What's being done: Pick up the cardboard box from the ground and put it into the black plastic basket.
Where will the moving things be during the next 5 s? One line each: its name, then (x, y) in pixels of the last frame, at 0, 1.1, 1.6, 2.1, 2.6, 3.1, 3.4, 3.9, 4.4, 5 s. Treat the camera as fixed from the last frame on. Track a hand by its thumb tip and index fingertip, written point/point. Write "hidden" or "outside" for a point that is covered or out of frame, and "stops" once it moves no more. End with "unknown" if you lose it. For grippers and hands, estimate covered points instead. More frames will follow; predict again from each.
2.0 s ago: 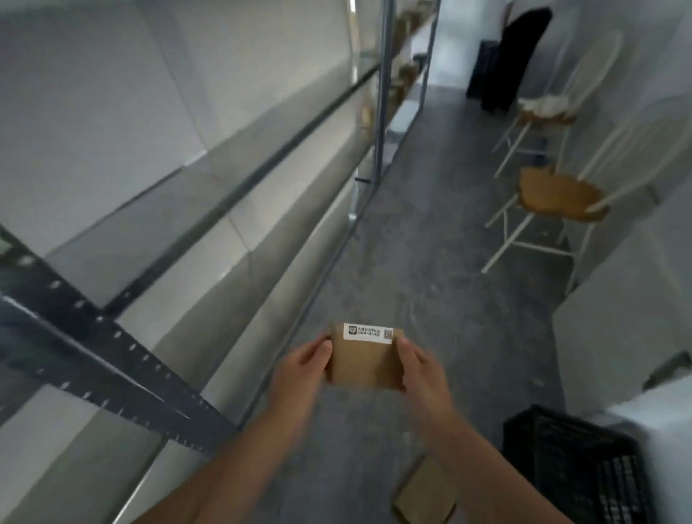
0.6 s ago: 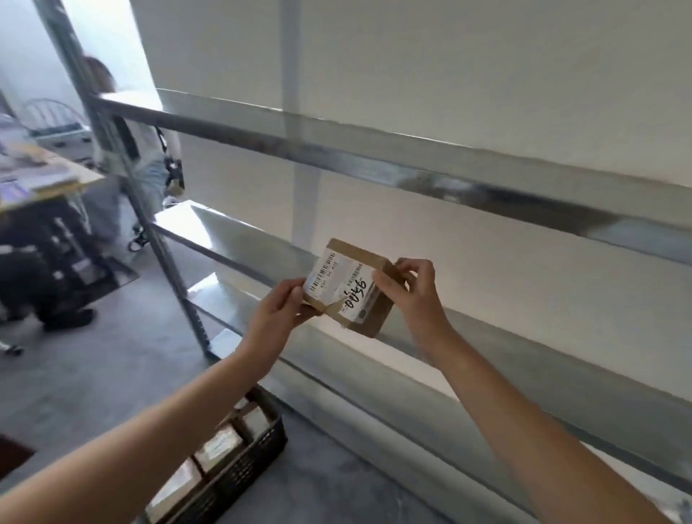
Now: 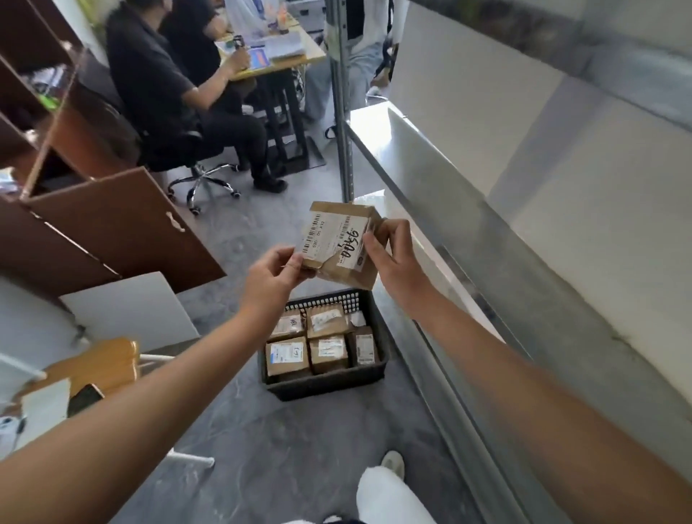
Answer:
small cardboard box marked 9500: (341, 244) (340, 288) (344, 319) (352, 316) (355, 320) (359, 321) (359, 321) (359, 321) hidden hidden
left hand: (300, 256)/(306, 251) (330, 288)/(330, 287) (333, 318)/(332, 317) (344, 317)/(340, 314) (352, 326)/(346, 317) (353, 331)/(349, 321) (343, 303)/(342, 288) (288, 176)/(279, 146) outside unknown
right hand: (364, 235)/(377, 236) (354, 286)/(361, 269) (352, 311)/(355, 300) (358, 314)/(361, 302) (358, 321)/(370, 304) (360, 337)/(364, 314) (348, 305)/(352, 291) (327, 181)/(337, 160) outside unknown

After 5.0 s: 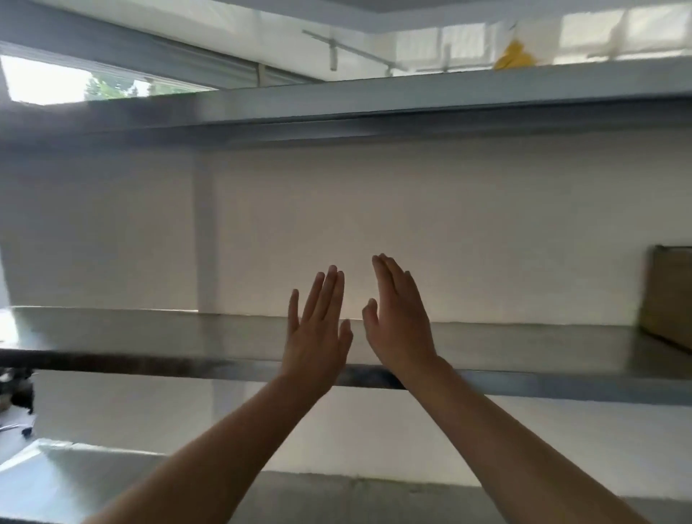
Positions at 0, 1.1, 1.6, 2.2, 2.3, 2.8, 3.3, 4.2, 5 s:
left hand: (345, 316)/(332, 271) outside unknown

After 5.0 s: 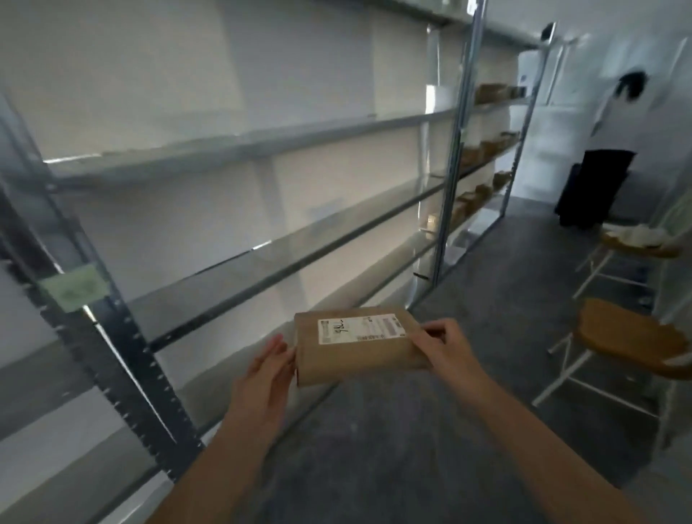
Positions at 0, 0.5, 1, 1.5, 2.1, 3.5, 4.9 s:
flat cardboard box marked 7786: (359, 344) (108, 358) outside hidden hidden hidden hidden
left hand: (294, 357)/(293, 339) (18, 438)/(38, 386) unknown
right hand: (411, 326)/(418, 331) (164, 327)/(199, 305) outside unknown

